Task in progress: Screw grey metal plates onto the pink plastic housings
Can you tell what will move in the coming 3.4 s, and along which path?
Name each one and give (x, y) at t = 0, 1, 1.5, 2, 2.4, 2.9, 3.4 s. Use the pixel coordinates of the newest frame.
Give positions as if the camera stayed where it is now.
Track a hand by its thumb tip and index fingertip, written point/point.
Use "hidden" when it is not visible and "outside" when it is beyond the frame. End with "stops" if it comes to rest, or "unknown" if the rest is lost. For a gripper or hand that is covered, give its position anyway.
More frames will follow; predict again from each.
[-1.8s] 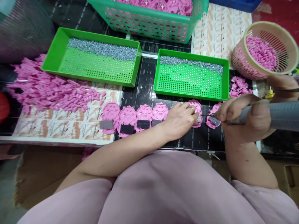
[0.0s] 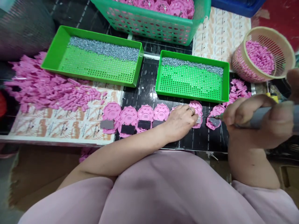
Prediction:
grey electric screwdriver: (266, 118) (270, 117) (272, 110) (274, 103) (261, 133) stops
left hand: (195, 120)/(193, 118) (194, 120)/(193, 120) (195, 121)/(193, 119) (196, 131)/(195, 117) (196, 128)/(195, 118) stops
right hand: (291, 101)/(251, 123) (252, 111)/(274, 80) unknown

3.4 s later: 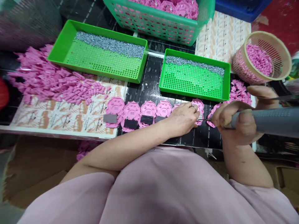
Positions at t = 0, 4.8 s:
grey electric screwdriver: (262, 121) (254, 50)
pink plastic housing with grey plate: (177, 109) (186, 110)
left hand: (196, 125)/(196, 116) (185, 117)/(183, 113)
right hand: (240, 115)/(233, 119) (230, 37)/(239, 37)

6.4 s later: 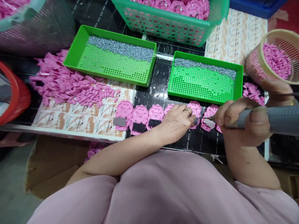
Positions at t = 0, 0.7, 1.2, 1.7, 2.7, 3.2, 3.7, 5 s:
grey electric screwdriver: (266, 119) (282, 116) (282, 101) (283, 89) (289, 107) (284, 106) (279, 106) hidden
left hand: (192, 121)/(191, 119) (192, 122)/(190, 120) (191, 121)/(191, 119) (192, 121)/(191, 118) (192, 122)/(190, 119) (192, 121)/(190, 119) (194, 130)/(193, 114) (193, 131)/(193, 116)
right hand: (248, 113)/(267, 103) (252, 110)/(254, 97) unknown

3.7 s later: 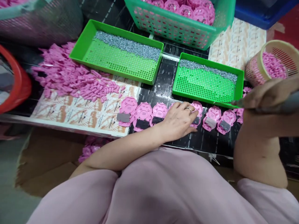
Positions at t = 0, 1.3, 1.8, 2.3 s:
grey electric screwdriver: (278, 106) hidden hidden (262, 117)
left hand: (195, 129)/(195, 114) (194, 130)/(194, 116) (195, 132)/(198, 118) (195, 127)/(200, 119)

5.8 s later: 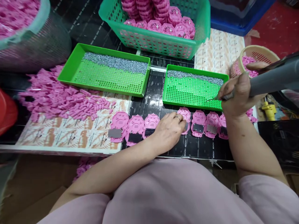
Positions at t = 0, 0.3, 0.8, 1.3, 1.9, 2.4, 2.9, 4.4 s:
grey electric screwdriver: (262, 83) (254, 96) (236, 128) (233, 125) (258, 105) (252, 111) (245, 118) (253, 73)

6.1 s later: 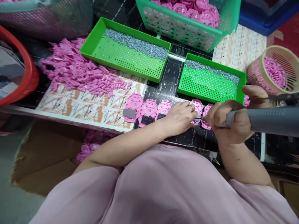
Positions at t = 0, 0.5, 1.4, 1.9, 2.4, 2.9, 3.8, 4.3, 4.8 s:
grey electric screwdriver: (259, 120) (257, 119) (281, 89) (290, 79) (293, 78) (281, 84) (251, 98) (292, 93) outside
pink plastic housing with dark plate: (164, 111) (164, 111) (164, 111) (164, 111) (164, 111) (164, 111) (164, 111) (165, 112) (179, 109)
left hand: (194, 124)/(193, 116) (195, 123)/(192, 117) (193, 125)/(197, 116) (191, 122)/(198, 115) (190, 122)/(198, 115) (191, 121)/(200, 115) (196, 121)/(201, 117) (167, 123)/(169, 116) (175, 117)/(182, 113)
right hand: (235, 116)/(241, 118) (226, 115)/(218, 124) unknown

